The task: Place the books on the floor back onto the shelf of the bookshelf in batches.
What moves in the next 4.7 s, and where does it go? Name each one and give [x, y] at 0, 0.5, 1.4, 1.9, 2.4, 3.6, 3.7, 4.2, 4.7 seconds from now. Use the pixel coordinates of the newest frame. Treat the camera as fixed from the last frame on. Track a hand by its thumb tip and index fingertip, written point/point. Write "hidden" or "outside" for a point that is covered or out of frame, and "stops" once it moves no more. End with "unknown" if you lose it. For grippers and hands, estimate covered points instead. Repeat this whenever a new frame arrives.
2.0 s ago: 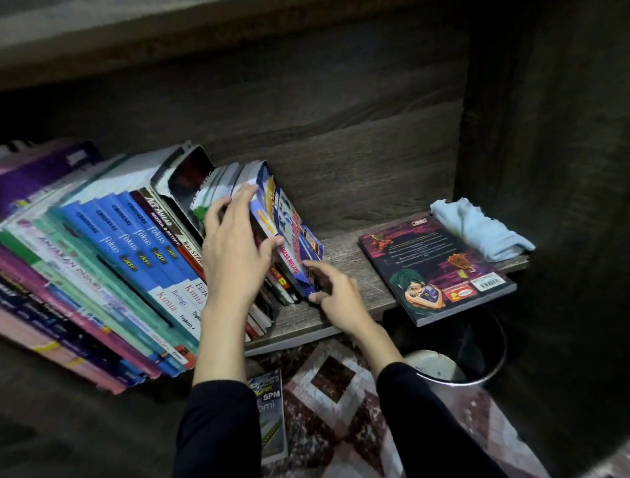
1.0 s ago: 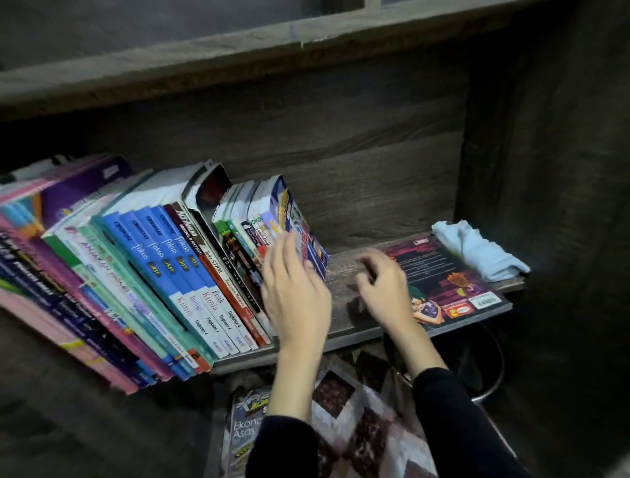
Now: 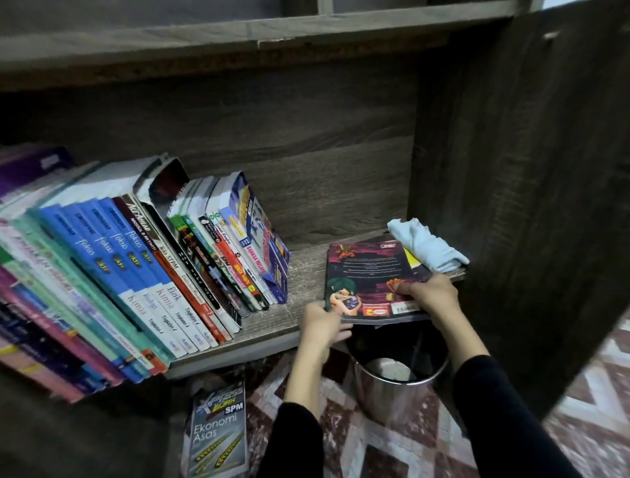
dark purple Hantu Thailand comic book: [374, 281] [336, 214] [274, 234] [274, 231] [252, 218] stops
yellow and black Cerita Hantu comic book: [413, 258] [413, 258] [413, 258] [413, 258] [391, 274] [363, 218] [350, 207] [262, 229] [267, 241]
left hand: [338, 308]/[334, 305] [284, 230]/[259, 208] [262, 248]/[235, 198] [259, 244]/[229, 196] [346, 275]/[334, 291] [298, 243]/[297, 234] [277, 214]/[277, 202] [259, 232]/[230, 188] [275, 240]/[244, 199]
right hand: [393, 285]/[406, 285] [338, 266]/[339, 236] [287, 303]/[285, 284] [292, 297]/[285, 280] [412, 264]/[416, 256] [381, 223]/[374, 230] [364, 226]/[364, 219] [275, 278]/[276, 249] [289, 298]/[277, 260]

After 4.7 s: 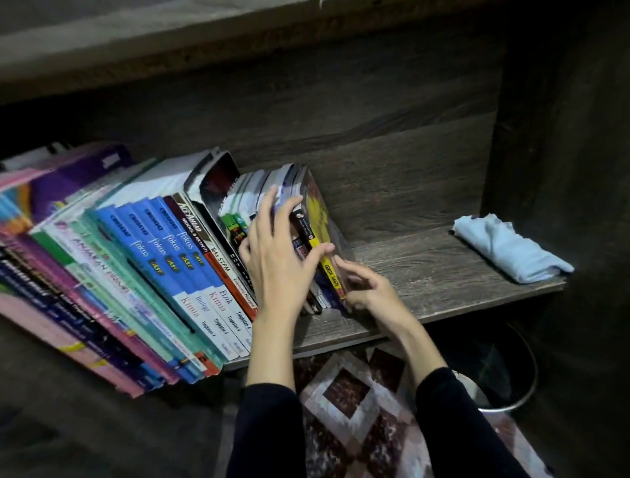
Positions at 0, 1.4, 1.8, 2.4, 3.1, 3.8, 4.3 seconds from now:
blue Bahasa Melayu revision book: [307, 251] [296, 258] [289, 280] [104, 256] [207, 219] [286, 247] [278, 265]
dark purple Hantu Thailand comic book: [298, 225] [298, 225] [298, 225] [275, 249] [326, 275] [336, 267] [326, 276]
yellow and black Cerita Hantu comic book: [323, 241] [330, 242] [330, 242] [306, 241] [341, 270] [343, 266] [330, 274]
pair of thin white comic books: [301, 253] [301, 253] [287, 249] [266, 244] [316, 275] [326, 269] [307, 269]
comic book with red and black spine: [289, 258] [289, 258] [289, 258] [289, 258] [308, 269] [313, 261] [296, 267]
left hand: [332, 240]/[297, 194] [289, 245]/[278, 233] [305, 277]/[257, 252] [172, 255]/[112, 214] [238, 239]/[189, 204] [294, 252]/[261, 233] [304, 295]/[268, 270]
right hand: [344, 303]/[331, 261] [321, 267]/[333, 246] [321, 271]/[332, 249] [274, 246]/[284, 187] [299, 207]/[297, 188] [294, 214]/[292, 191] [277, 227]/[272, 190]

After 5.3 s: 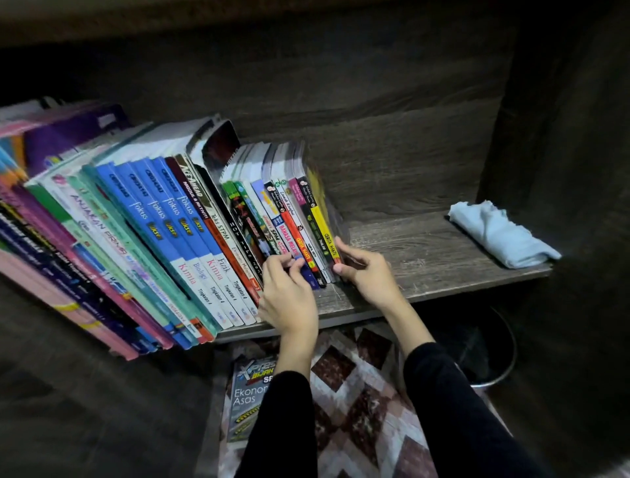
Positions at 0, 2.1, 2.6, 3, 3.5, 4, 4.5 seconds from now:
dark purple Hantu Thailand comic book: [310, 222] hidden hidden hidden [285, 208] [296, 217] [300, 240]
yellow and black Cerita Hantu comic book: [323, 225] [323, 225] [323, 225] [345, 203] [373, 206] [351, 204] [332, 221]
pair of thin white comic books: [303, 229] [303, 229] [303, 229] [322, 206] [344, 204] [325, 197] [316, 218]
right hand: [334, 267]/[336, 239] [288, 209]/[305, 170] [300, 227]/[322, 173] [330, 222]/[348, 180] [346, 224]/[365, 189] [329, 233]/[339, 195] [336, 267]/[328, 219]

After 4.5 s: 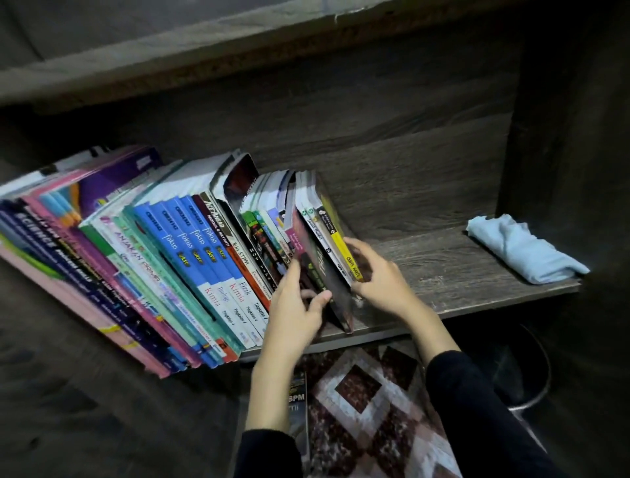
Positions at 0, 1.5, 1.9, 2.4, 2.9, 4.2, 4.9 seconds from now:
dark purple Hantu Thailand comic book: [315, 261] [308, 245] stops
yellow and black Cerita Hantu comic book: [341, 246] [347, 232] [207, 195] [137, 198] [211, 195] [324, 265] [323, 249]
pair of thin white comic books: [328, 241] [314, 219] [314, 219] [332, 260] [358, 224] [335, 236] [339, 238]
left hand: [330, 291]/[302, 248] [340, 244]/[324, 241] [213, 214]/[204, 233] [163, 216]/[152, 234] [226, 212]/[219, 235] [345, 286]/[307, 246] [336, 267]/[321, 267]
right hand: [352, 286]/[342, 240] [379, 276]/[372, 268] [323, 243]/[335, 220] [319, 247]/[327, 218] [355, 255]/[365, 231] [343, 269]/[339, 234] [366, 288]/[361, 272]

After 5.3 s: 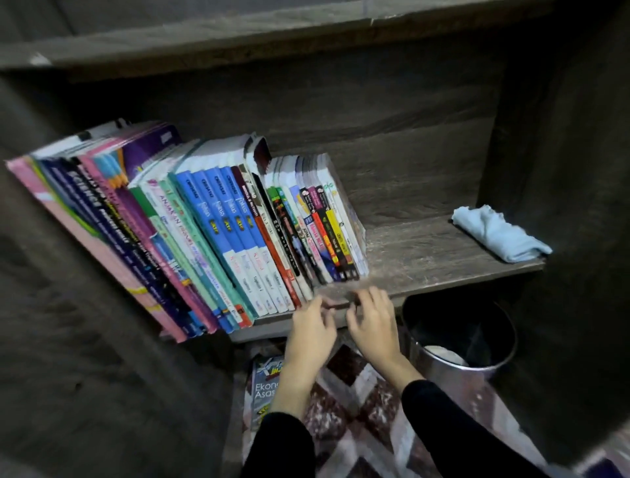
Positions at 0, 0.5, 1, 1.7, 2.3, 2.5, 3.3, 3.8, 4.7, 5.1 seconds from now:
grey Ekonomi Asas book: [266, 392] [267, 383] [275, 388] [291, 384] [375, 384] [436, 387] [447, 268] [445, 252] [500, 296] [478, 300]
thick purple novel: hidden hidden hidden [288, 421] [354, 447] [407, 459] [407, 266] [430, 271] [478, 249] [474, 246]
left hand: [328, 308]/[333, 303] [266, 396]/[261, 385] [264, 416]/[247, 406] [288, 389]/[287, 401] [356, 373]/[357, 386] [401, 363]/[400, 375] [436, 271]/[434, 280] [416, 249]/[423, 265] [442, 258]/[424, 242] [454, 259]/[432, 256]
right hand: [355, 305]/[353, 298] [310, 408]/[309, 385] [290, 407]/[305, 409] [304, 378]/[296, 394] [388, 357]/[383, 355] [441, 344]/[432, 339] [468, 276]/[467, 286] [442, 310]/[461, 261] [466, 260]/[469, 279] [487, 258]/[528, 271]

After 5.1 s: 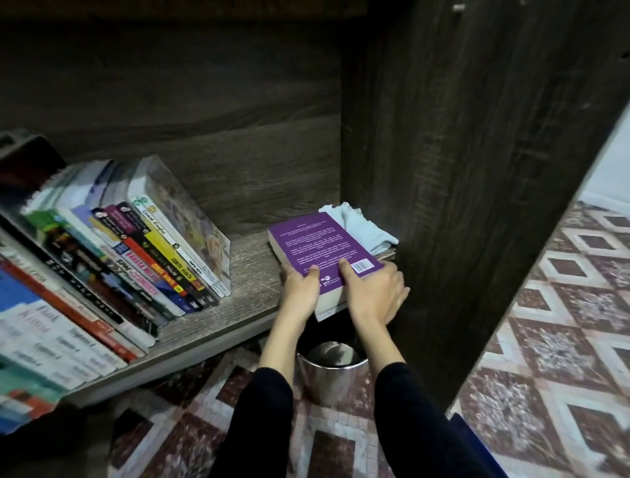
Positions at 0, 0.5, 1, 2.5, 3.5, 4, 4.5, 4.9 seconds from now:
grey Ekonomi Asas book: [337, 304] [334, 266] [334, 266] [334, 266] [316, 269] [277, 187] [213, 226] [218, 223]
thick purple novel: [323, 250] [289, 236] [193, 214] [185, 214] stops
left hand: [316, 261]/[299, 260] [263, 253]/[266, 239] [212, 185]/[140, 127] [239, 234]/[237, 210] [285, 274]/[285, 266] [252, 207]/[199, 159] [225, 229]/[189, 175] [217, 217]/[188, 172]
right hand: [344, 257]/[380, 263] [306, 245]/[311, 242] [206, 270]/[220, 226] [291, 245]/[292, 218] [330, 270]/[336, 273] [296, 241]/[300, 191] [236, 285]/[222, 240] [245, 282]/[245, 256]

